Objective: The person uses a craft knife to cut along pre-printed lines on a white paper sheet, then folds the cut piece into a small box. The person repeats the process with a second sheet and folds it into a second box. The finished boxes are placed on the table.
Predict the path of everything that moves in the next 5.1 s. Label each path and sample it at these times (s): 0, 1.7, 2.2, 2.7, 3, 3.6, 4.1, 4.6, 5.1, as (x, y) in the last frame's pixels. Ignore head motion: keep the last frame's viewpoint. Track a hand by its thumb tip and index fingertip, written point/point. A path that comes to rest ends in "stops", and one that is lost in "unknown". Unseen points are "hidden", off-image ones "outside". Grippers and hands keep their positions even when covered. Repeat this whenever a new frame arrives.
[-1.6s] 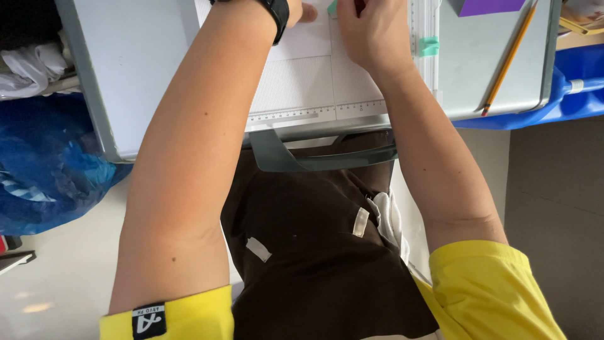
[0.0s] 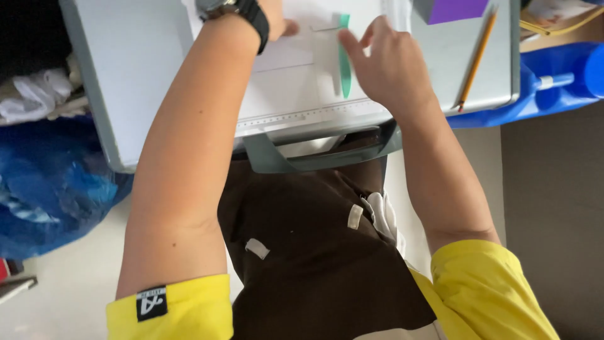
white cross-shaped paper box template: (294, 14) (294, 14) (294, 14) (294, 14) (294, 14) outside (261, 1) (256, 15) (280, 25)
teal plastic scoring tool: (344, 57) (344, 57) (344, 57) (344, 57) (344, 57) (344, 57) (344, 57) (350, 54) (407, 27)
yellow pencil: (477, 59) hidden hidden hidden hidden (494, 43) (477, 47) stops
left hand: (297, 34)/(265, 7) (285, 32)/outside (285, 32)/outside (289, 31)/outside (289, 30)/outside (245, 22)/outside outside (242, 68)/(225, 65) (260, 81)/(233, 75)

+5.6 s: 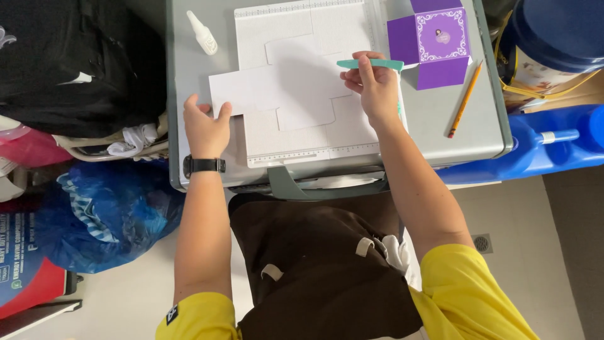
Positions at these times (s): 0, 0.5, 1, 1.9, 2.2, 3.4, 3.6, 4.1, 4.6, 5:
white cross-shaped paper box template: (300, 82) (298, 77) (291, 67) (311, 62) (303, 65) (296, 59) stops
teal plastic scoring tool: (371, 63) (374, 66) (379, 68) (370, 79) (345, 53) (341, 42) (342, 42) (343, 43) stops
left hand: (226, 103)/(196, 98) (215, 93)/(203, 81) (201, 93)/(187, 82) (294, 152)/(273, 142) (297, 138)/(287, 145) (308, 55)/(303, 28) (306, 60)/(301, 33) stops
right hand: (363, 57)/(354, 59) (372, 58)/(359, 60) (380, 61)/(365, 62) (347, 69)/(364, 68) (332, 55)/(351, 46) (338, 38)/(346, 40) (339, 39)/(347, 41) (338, 39)/(346, 40) (340, 44)/(347, 46) (339, 45)/(347, 46)

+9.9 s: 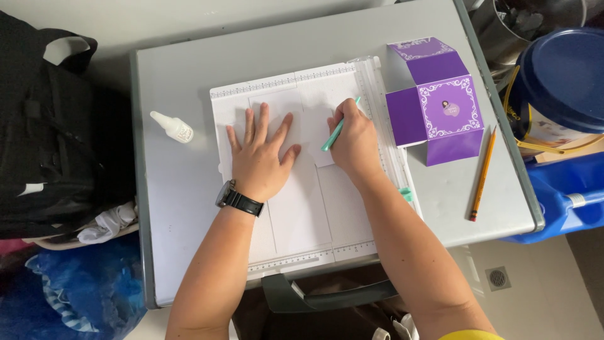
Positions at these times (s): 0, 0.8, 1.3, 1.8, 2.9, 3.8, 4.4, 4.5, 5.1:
teal plastic scoring tool: (340, 127) (340, 127) (339, 127) (339, 126) (333, 98) (327, 98) (327, 106) (328, 111) (337, 144)
right hand: (334, 121)/(339, 123) (333, 121)/(338, 123) (333, 121)/(339, 123) (332, 121)/(339, 123) (318, 96)/(316, 101) (312, 105)/(310, 114) (314, 113)/(311, 121) (314, 119)/(313, 128) (321, 150)/(323, 158)

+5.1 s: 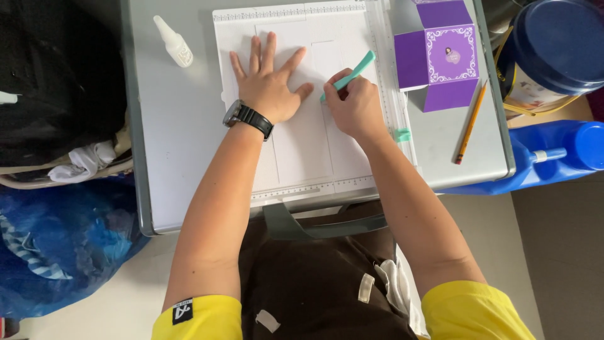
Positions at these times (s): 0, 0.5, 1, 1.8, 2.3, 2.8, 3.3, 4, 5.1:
white cross-shaped paper box template: (292, 76) (292, 76) (292, 76) (292, 76) (292, 76) (292, 76) (277, 65) (283, 72) (264, 86)
teal plastic scoring tool: (348, 77) (341, 58) (330, 21) (366, 93) (369, 85) (373, 100) (379, 116) stops
left hand: (312, 83)/(303, 50) (312, 83)/(303, 50) (311, 82)/(303, 49) (311, 82)/(303, 49) (273, 106)/(240, 64) (272, 128)/(261, 100) (272, 132)/(232, 87) (276, 109)/(270, 79) (286, 94)/(276, 54)
right hand: (330, 85)/(330, 95) (328, 68)/(325, 75) (321, 33)/(320, 40) (352, 94)/(360, 123) (351, 85)/(360, 71) (317, 69)/(341, 55) (329, 50)/(333, 42) (318, 61)/(320, 45) (257, 53)/(264, 41)

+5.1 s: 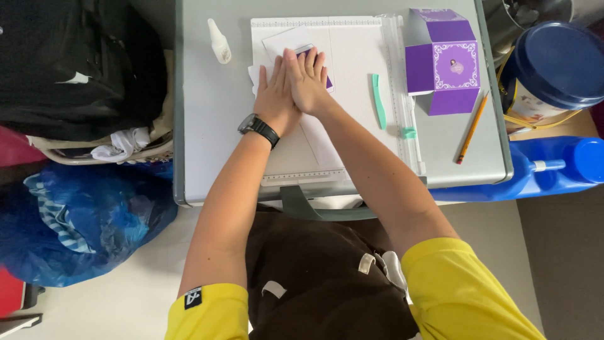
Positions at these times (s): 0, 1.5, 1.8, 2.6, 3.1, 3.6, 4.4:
white cross-shaped paper box template: (291, 80) (307, 85) (304, 87) (310, 119) (314, 109) (307, 112) (308, 118)
left hand: (308, 89)/(302, 56) (304, 95)/(292, 57) (269, 95)/(246, 62) (288, 149)/(284, 141) (302, 130)/(301, 107) (327, 169)/(311, 124) (306, 178)/(312, 152)
right hand: (289, 50)/(293, 43) (352, 128)/(349, 107) (339, 112)/(331, 95) (311, 139)/(303, 118) (313, 125)/(314, 105) (325, 169)/(316, 134) (326, 173)/(322, 154)

